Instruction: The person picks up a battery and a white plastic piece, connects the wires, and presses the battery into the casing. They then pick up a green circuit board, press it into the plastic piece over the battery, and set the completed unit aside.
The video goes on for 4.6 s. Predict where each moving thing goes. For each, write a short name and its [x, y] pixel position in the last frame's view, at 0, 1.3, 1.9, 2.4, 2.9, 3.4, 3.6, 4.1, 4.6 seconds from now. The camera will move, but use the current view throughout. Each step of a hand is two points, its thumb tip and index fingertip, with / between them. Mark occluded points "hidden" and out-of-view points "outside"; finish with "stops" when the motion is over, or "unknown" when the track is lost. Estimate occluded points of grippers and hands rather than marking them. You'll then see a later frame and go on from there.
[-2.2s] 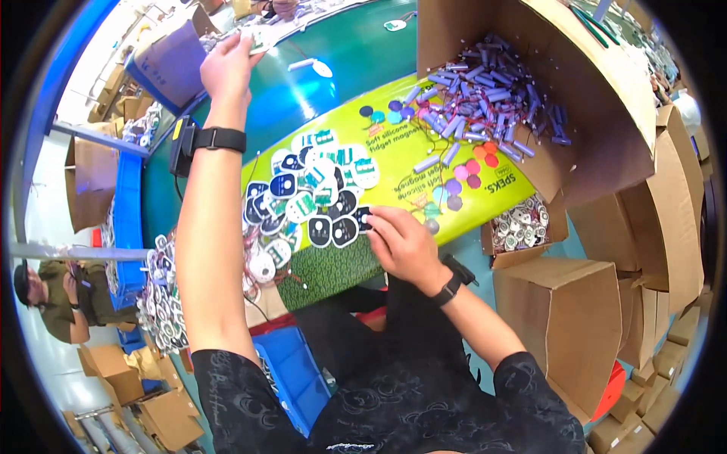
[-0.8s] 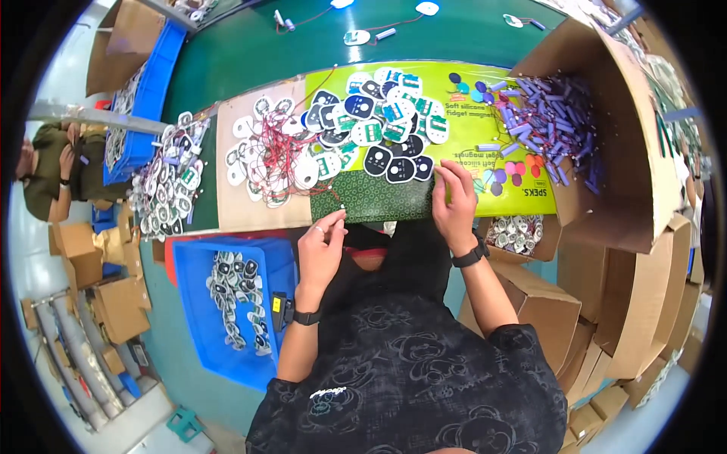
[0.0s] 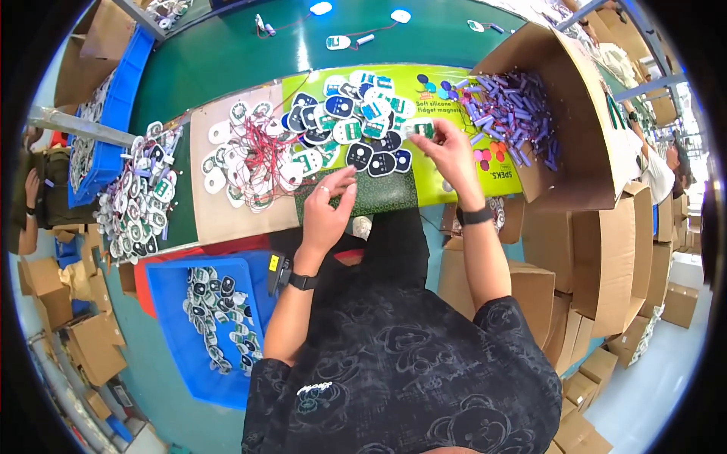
white and green circuit board: [418, 129] [355, 182] [354, 182] [356, 182] [378, 179] [382, 178] [377, 174] [377, 176] [375, 180]
purple battery with wire lead: hidden [468, 165] [450, 162] [424, 178] [400, 194] [398, 208] [395, 207] [387, 205] [398, 219]
left hand: [352, 189]/[351, 172] [345, 181]/[347, 163] [345, 184]/[347, 165] [345, 186]/[357, 183] [376, 198]/[383, 185] [390, 198]/[385, 189] [384, 191]/[379, 186] [376, 186]/[377, 180] [371, 188]/[374, 184]
right hand: [416, 140]/[423, 128] [457, 163]/[464, 156] [440, 181]/[441, 174] [451, 184]/[446, 173] [431, 179]/[422, 166] [397, 202]/[409, 150] [396, 201]/[403, 166] [389, 197]/[392, 187] [388, 197]/[387, 190]

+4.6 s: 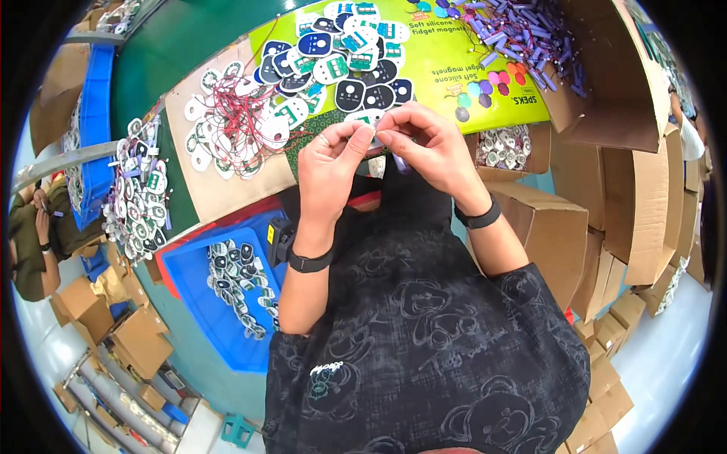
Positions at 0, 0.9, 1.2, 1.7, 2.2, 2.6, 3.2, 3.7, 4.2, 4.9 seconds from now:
white and green circuit board: [365, 120] [356, 120] [354, 120] [355, 118] [354, 119] [359, 120] [365, 121] [367, 119] [361, 122] [347, 141]
purple battery with wire lead: [400, 162] [387, 158] [383, 157] [386, 161] [384, 160] [384, 160] [384, 160] [384, 160] [383, 159] [366, 162]
white LED disc with red wires: [274, 132] [274, 132] [274, 132] [274, 132] [274, 132] [274, 132] [294, 84] [389, 45] [472, 93] [457, 95]
left hand: [362, 131]/[366, 125] [350, 127]/[347, 103] [350, 126]/[347, 103] [349, 124]/[347, 102] [351, 124]/[349, 103] [354, 131]/[351, 120] [358, 125]/[354, 106] [359, 124]/[355, 102] [353, 129]/[349, 106] [334, 132]/[342, 120]
right hand: [383, 139]/[382, 130] [372, 129]/[369, 120] [370, 126]/[367, 118] [371, 127]/[368, 119] [367, 126]/[362, 118] [327, 126]/[318, 114] [298, 79]/[289, 71] [403, 30]/[385, 20] [476, 87]/[472, 78] [370, 94]/[368, 88]

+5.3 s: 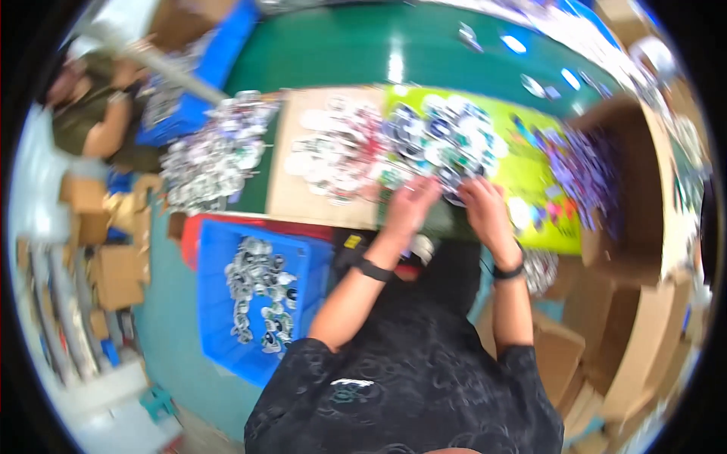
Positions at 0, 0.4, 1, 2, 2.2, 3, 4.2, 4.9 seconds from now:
purple battery with wire lead: [428, 241] [423, 246] [416, 252] [430, 241] stops
white LED disc with red wires: [518, 212] [503, 199] [439, 248] [448, 251] [450, 250] [455, 243] stops
left hand: [429, 185]/[436, 187] [435, 180]/[433, 183] [414, 192]/[409, 205] [437, 185]/[439, 195] [434, 178]/[440, 191] [441, 192]/[446, 181] [440, 193]/[442, 183] [439, 194]/[440, 185]
right hand: [464, 195]/[461, 190] [450, 200]/[454, 196] [491, 197]/[491, 180] [514, 205]/[514, 199] [482, 204]/[481, 199] [461, 205]/[464, 198] [457, 201]/[458, 197] [456, 201]/[455, 197]

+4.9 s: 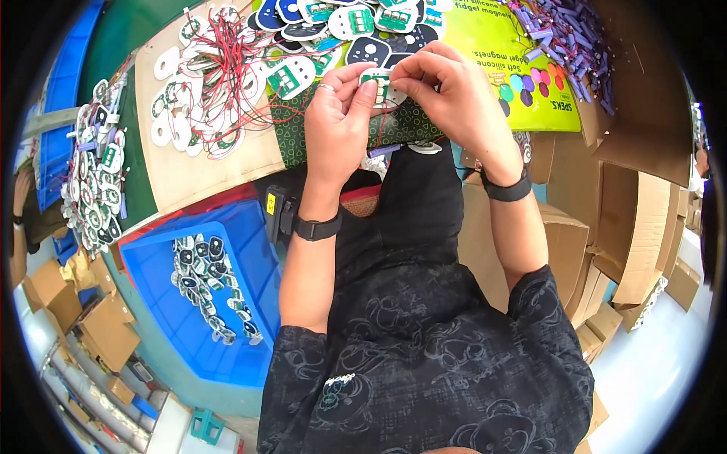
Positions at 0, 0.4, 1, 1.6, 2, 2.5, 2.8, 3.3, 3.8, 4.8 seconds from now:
white and green circuit board: [381, 87] [384, 83] [388, 81] [395, 85] [395, 82] [393, 80] [396, 82] [393, 84] [397, 81] [476, 106]
purple battery with wire lead: [384, 150] [397, 137] [410, 136] [421, 141] [418, 136] [420, 137] [421, 135] [419, 141] [428, 138] [590, 186]
white LED disc with red wires: [425, 148] [427, 140] [431, 141] [438, 144] [439, 140] [444, 140] [444, 139] [434, 143] [437, 142] [506, 154]
left hand: [370, 81]/[369, 68] [369, 81]/[366, 64] [364, 75]/[364, 61] [364, 75]/[364, 60] [373, 76]/[369, 60] [358, 71]/[357, 58] [364, 74]/[361, 57] [360, 71]/[358, 57] [362, 73]/[359, 56] [382, 91]/[375, 69]
right hand: [402, 85]/[399, 78] [399, 84]/[399, 76] [398, 82]/[397, 76] [398, 75]/[396, 71] [402, 72]/[403, 67] [398, 76]/[395, 69] [397, 69]/[397, 64] [388, 72]/[389, 64] [397, 75]/[400, 69] [422, 104]/[416, 89]

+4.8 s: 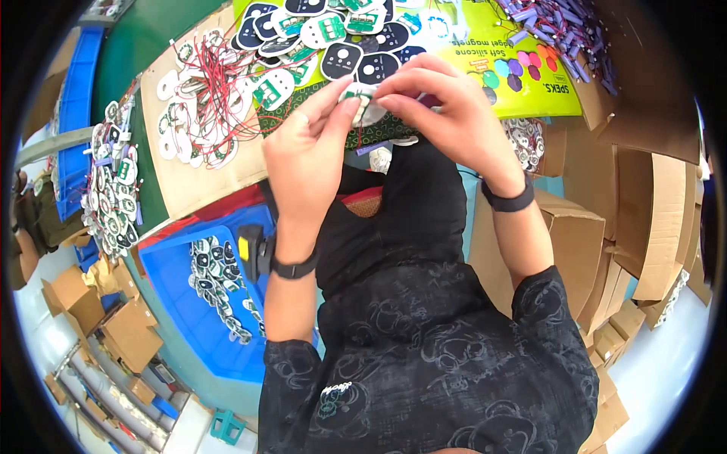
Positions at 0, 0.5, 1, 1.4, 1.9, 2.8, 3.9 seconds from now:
purple battery with wire lead: [373, 148] [399, 10] outside outside hidden hidden hidden
white LED disc with red wires: [404, 141] [495, 75] outside hidden hidden hidden hidden
right hand: [392, 106]/[386, 93] [461, 67]/[457, 60] [448, 77]/[448, 74] [451, 74]/[453, 67] [448, 80]/[450, 72] [469, 62]/[469, 49] outside

